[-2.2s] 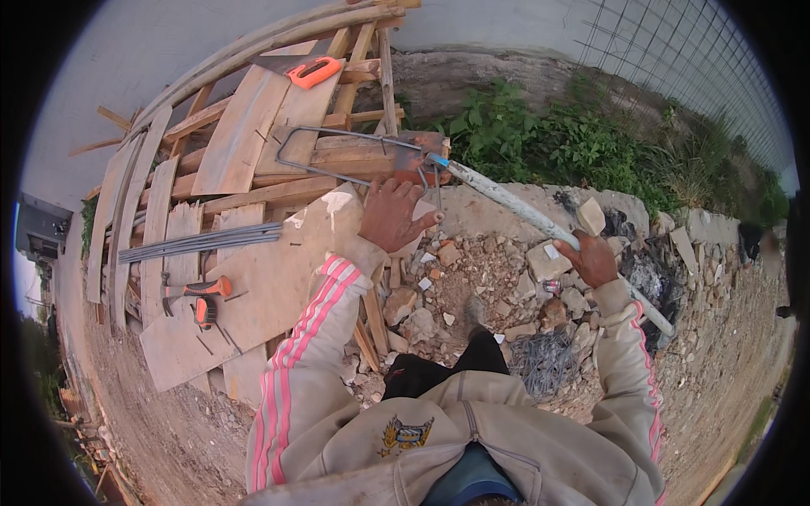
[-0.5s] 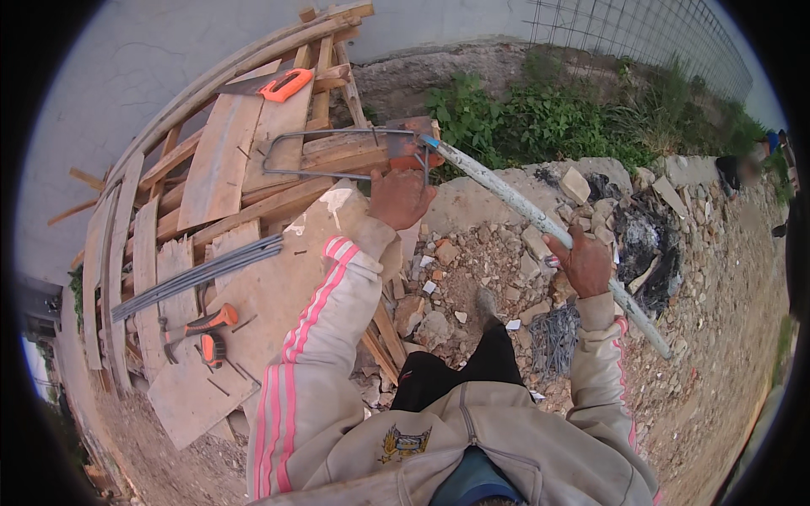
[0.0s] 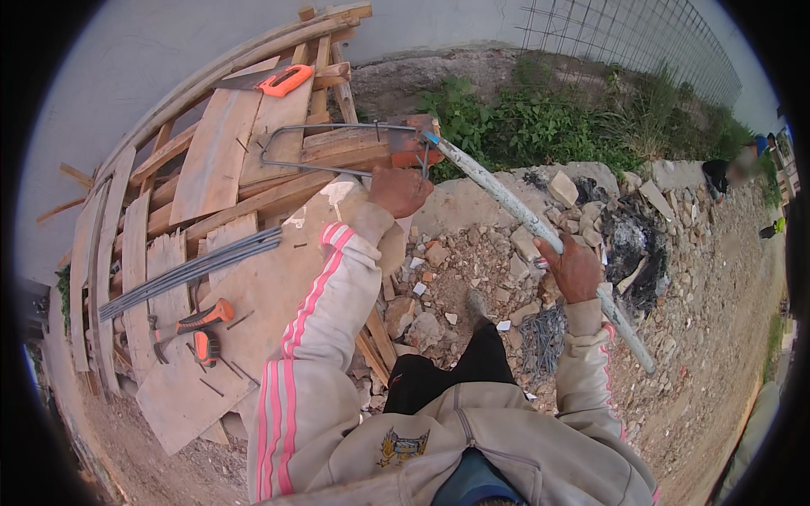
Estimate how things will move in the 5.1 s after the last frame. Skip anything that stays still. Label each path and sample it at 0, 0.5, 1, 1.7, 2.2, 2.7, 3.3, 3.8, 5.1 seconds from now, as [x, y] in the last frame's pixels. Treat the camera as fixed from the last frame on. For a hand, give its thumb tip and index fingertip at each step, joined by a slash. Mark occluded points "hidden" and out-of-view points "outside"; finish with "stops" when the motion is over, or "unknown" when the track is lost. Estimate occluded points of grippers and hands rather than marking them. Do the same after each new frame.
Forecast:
white pipe rebar bender with blue tip: [542, 231] [517, 203] [513, 185] [466, 131] [430, 113] [434, 112] [431, 119] [426, 118] [431, 123]
rectangular bent rebar stirrup: [344, 151] [344, 146] [350, 151] [340, 143] [383, 196] [383, 199] [385, 205] [390, 209] [389, 202]
left hand: [429, 180]/[410, 189] [431, 180]/[418, 182] [368, 180]/[351, 123] [377, 173]/[351, 102] [423, 201]/[359, 172] [422, 206]/[357, 182] [421, 207]/[356, 179] [416, 185]/[362, 162] [421, 174]/[366, 142]
right hand: [537, 241]/[563, 249] [545, 242]/[563, 241] [523, 243]/[528, 240] [452, 171]/[451, 179] [444, 140]/[446, 142] [434, 136]/[443, 140] [432, 143]/[440, 145] stops

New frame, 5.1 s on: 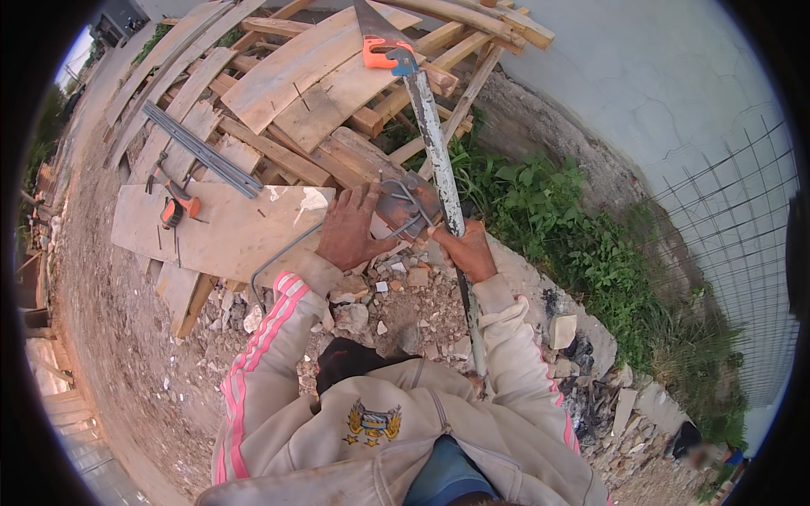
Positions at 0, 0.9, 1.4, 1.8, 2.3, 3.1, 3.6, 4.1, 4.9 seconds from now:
white pipe rebar bender with blue tip: [452, 209] [552, 243] [556, 217] [552, 217] [548, 221] [537, 265] [529, 288] [473, 340] [491, 328]
right hand: [434, 230]/[443, 238] [568, 256]/[576, 246] [574, 220]/[578, 204] [572, 217]/[577, 205] [568, 221]/[575, 211] [560, 276]/[565, 268] [533, 310]/[545, 298] [464, 354]/[477, 354] [484, 411]/[494, 411]

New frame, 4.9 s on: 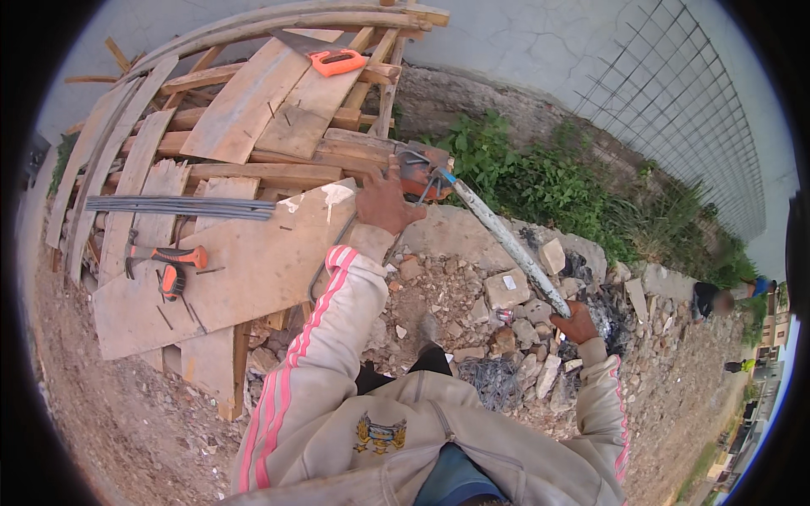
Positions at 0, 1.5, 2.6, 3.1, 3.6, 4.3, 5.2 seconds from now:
white pipe rebar bender with blue tip: [516, 250] [500, 287] [421, 334] [446, 333] [465, 387] [438, 440] [532, 339]
rectangular bent rebar stirrup: [373, 221] [387, 214] [400, 234] [387, 222] [394, 191] [462, 290] [473, 355]
left hand: [417, 215]/[388, 160] [422, 211]/[392, 160] [437, 219]/[406, 156] [423, 200]/[408, 166] [423, 196]/[408, 189] [457, 289]/[450, 297] [484, 358]/[503, 350]
right hand: [552, 318]/[559, 315] [519, 360]/[519, 359] [395, 385]/[400, 392] [421, 415]/[431, 401] [439, 438]/[449, 436] [410, 466]/[413, 470] [500, 393]/[495, 400]

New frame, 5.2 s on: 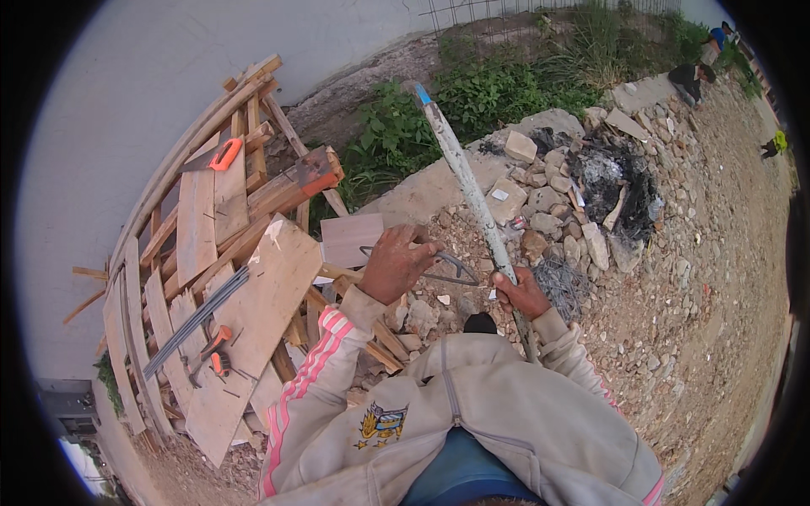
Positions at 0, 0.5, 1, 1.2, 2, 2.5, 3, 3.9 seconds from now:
white pipe rebar bender with blue tip: [483, 218] [389, 206] [374, 221] [366, 214] [476, 172] [479, 194] [448, 205] [422, 193]
rectangular bent rebar stirrup: [420, 263] [443, 262] [439, 262] [431, 256] [264, 192] [308, 218] [305, 234] [306, 240]
left hand: [434, 259]/[441, 242] [435, 254]/[436, 246] [446, 266]/[432, 260] [438, 264]/[422, 258] [267, 192]/[255, 202] [354, 257]/[337, 255] [328, 301]/[315, 296] [335, 296]/[327, 295]
right hand: [492, 281]/[498, 291] [452, 270]/[455, 267] [453, 270]/[448, 270] [450, 265]/[448, 264] [511, 243]/[506, 235] [513, 260]/[511, 253] [498, 263]/[498, 257] [458, 207]/[467, 219]

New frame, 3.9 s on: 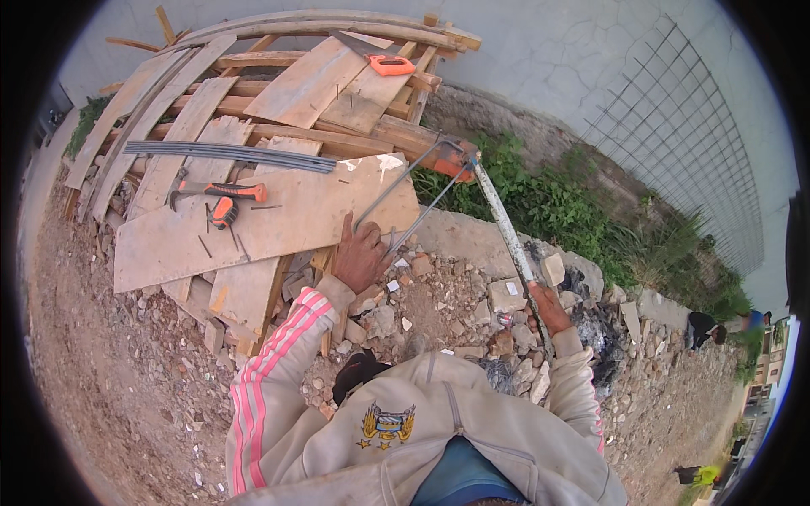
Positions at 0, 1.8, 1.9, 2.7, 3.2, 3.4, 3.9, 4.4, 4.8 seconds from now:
white pipe rebar bender with blue tip: [516, 250] [514, 260] [513, 260] [512, 255] [495, 316] [483, 372] [428, 459] [455, 407] hidden
rectangular bent rebar stirrup: [411, 196] [408, 193] [408, 193] [411, 191] [493, 173] [557, 250] [555, 377] hidden hidden
left hand: [390, 258]/[381, 250] [385, 235]/[380, 229] [385, 235]/[380, 229] [377, 255]/[373, 247] [472, 131]/[450, 159] [548, 263]/[538, 251] [572, 362]/[569, 356] [448, 300]/[442, 293] [446, 267]/[440, 260]
right hand: [534, 283]/[525, 294] [528, 304]/[529, 326] [527, 305]/[528, 326] [523, 330]/[526, 322] [477, 378]/[482, 373] [458, 413]/[460, 416] [401, 471]/[396, 478] [442, 439]/[443, 445] [494, 381]/[499, 384]

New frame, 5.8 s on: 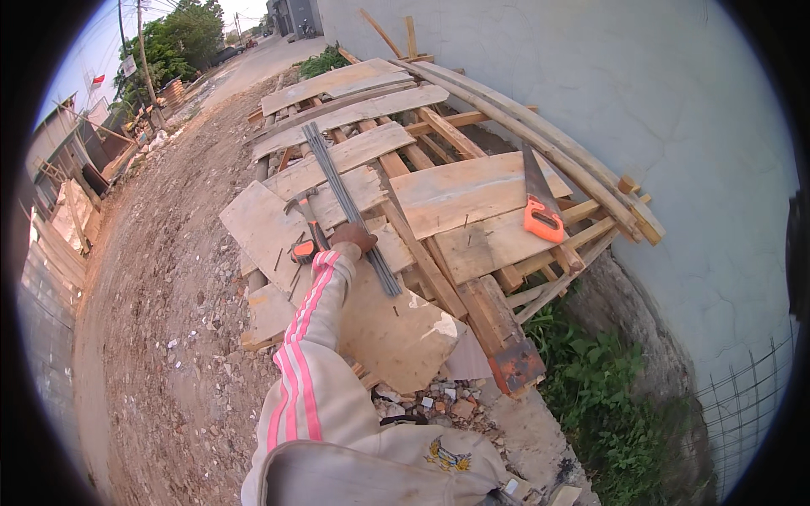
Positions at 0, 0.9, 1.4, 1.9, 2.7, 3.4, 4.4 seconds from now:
white pipe rebar bender with blue tip: hidden hidden hidden hidden [587, 422] [635, 393] [583, 413]
straight thin steel rod: hidden [446, 265] [490, 263] [487, 266] [505, 251] [482, 271] [490, 275]
left hand: [373, 239]/[357, 240] [455, 276]/[456, 283] [500, 286]/[486, 288] [497, 296]/[481, 294] [496, 270]/[479, 271] [488, 279]/[478, 283] [492, 290]/[489, 292]
right hand: [550, 445]/[557, 446] [580, 454]/[584, 454] [586, 457]/[589, 455] [586, 459]/[590, 457] [572, 456]/[576, 455] [593, 463]/[592, 467] [611, 443]/[618, 437]

